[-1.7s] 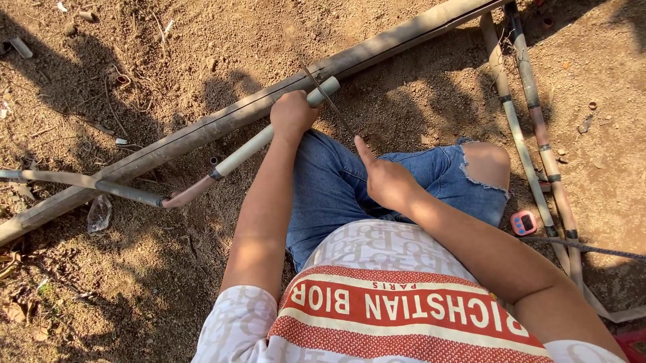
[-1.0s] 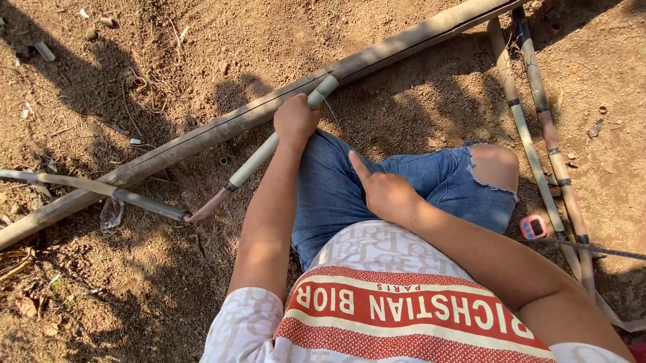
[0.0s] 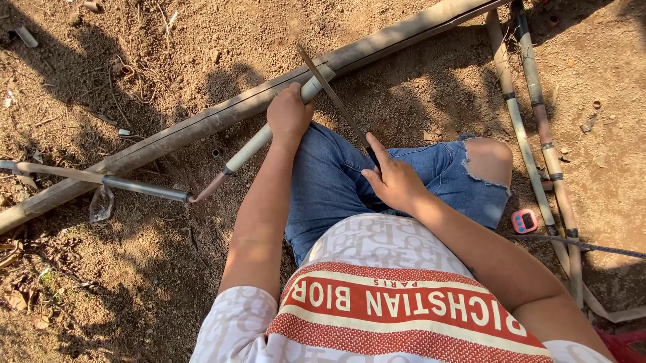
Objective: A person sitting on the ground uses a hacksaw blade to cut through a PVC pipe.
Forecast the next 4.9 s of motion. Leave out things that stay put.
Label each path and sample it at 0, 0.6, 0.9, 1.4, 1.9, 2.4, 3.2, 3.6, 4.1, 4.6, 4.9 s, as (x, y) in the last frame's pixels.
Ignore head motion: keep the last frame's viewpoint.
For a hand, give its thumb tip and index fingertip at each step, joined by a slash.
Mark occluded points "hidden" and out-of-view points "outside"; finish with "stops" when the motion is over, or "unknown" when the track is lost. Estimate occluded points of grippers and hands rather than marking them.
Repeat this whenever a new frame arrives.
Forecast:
hacksaw blade: (336, 100) (337, 103) (340, 75) (326, 95) (332, 70) (326, 96) (327, 109) (334, 112) (334, 114) (337, 113) (330, 107)
left hand: (306, 101)/(300, 98) (321, 91)/(303, 95) (313, 98)/(301, 96) (308, 105)/(300, 103) (308, 104)/(301, 101) (317, 101)/(302, 100) (301, 106)/(296, 98) (303, 107)/(297, 98) (308, 108)/(304, 103) (312, 112)/(308, 107) (314, 111)/(309, 108)
right hand: (368, 168)/(369, 133) (371, 169)/(369, 133) (378, 160)/(373, 132) (376, 163)/(362, 130) (375, 151)/(367, 118) (376, 159)/(363, 128) (370, 167)/(353, 139) (381, 172)/(364, 140) (378, 171)/(362, 140) (376, 170)/(361, 138) (366, 159)/(352, 127)

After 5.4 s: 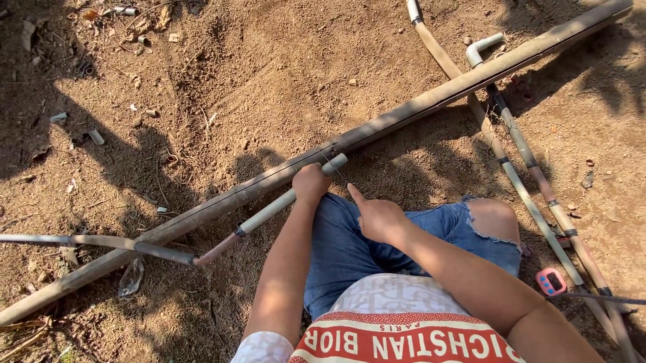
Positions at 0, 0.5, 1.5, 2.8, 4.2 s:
right hand: (364, 214)/(355, 186) (360, 216)/(353, 187) (359, 219)/(353, 186) (378, 221)/(367, 195) (368, 216)/(369, 194)

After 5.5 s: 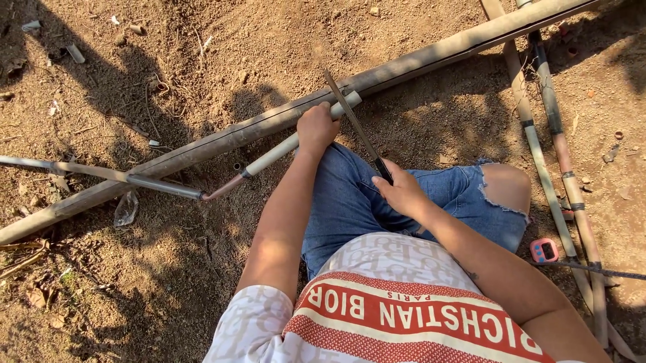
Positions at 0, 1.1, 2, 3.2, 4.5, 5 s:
hacksaw blade: (353, 119) (350, 120) (341, 110) (342, 117) (348, 126) (347, 127)
right hand: (378, 177)/(381, 161) (390, 178)/(376, 151) (373, 171)/(366, 139) (374, 184)/(368, 149) (373, 195)/(370, 156) (371, 196)/(370, 158)

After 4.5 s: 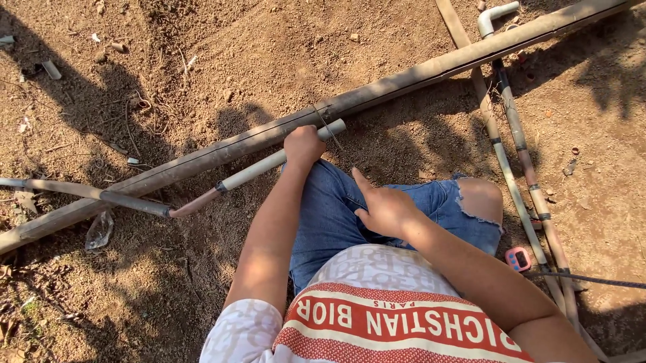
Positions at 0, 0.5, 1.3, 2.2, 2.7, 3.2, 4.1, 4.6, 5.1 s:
right hand: (362, 208)/(359, 171) (360, 209)/(359, 173) (357, 206)/(356, 169) (360, 202)/(360, 165) (359, 212)/(360, 172) (359, 206)/(359, 169) (362, 222)/(363, 178) (361, 227)/(361, 182) (380, 211)/(378, 171)

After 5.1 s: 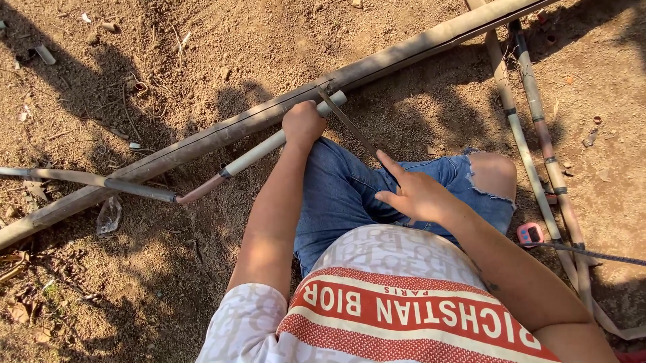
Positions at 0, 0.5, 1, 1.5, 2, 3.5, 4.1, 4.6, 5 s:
hacksaw blade: (350, 125) (347, 124) (327, 102) (335, 111) (335, 113) (339, 122) (341, 128) (336, 123) (339, 130)
right hand: (385, 193)/(383, 151) (385, 188)/(378, 155) (349, 145)/(343, 118) (364, 183)/(361, 148) (356, 173)/(354, 138) (359, 184)/(358, 147) (365, 204)/(364, 160) (358, 193)/(357, 152) (359, 208)/(358, 164)

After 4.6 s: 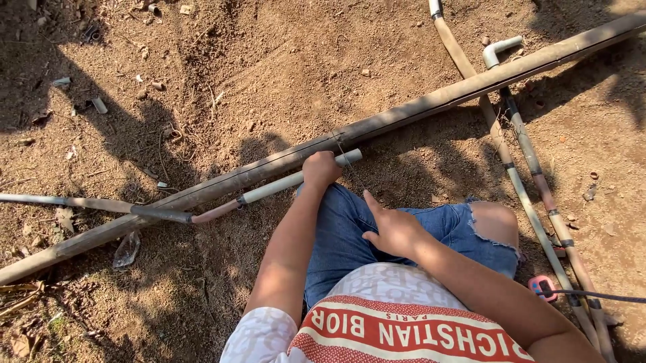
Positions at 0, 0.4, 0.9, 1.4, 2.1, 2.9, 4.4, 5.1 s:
hacksaw blade: (351, 167) (354, 174) (360, 170) (355, 168) (363, 163) (358, 161) (361, 163) (363, 160)
left hand: (335, 171)/(330, 166) (334, 169)/(331, 165) (334, 169)/(333, 165) (331, 164)/(329, 159) (330, 161)/(329, 156) (333, 160)/(328, 154) (343, 150)/(332, 145) (344, 148)/(334, 143)
right hand: (369, 231)/(369, 194) (369, 246)/(370, 205) (382, 232)/(383, 196) (378, 238)/(379, 198) (392, 235)/(394, 192) (384, 229)/(385, 192) (404, 222)/(391, 191) (406, 219)/(392, 191)

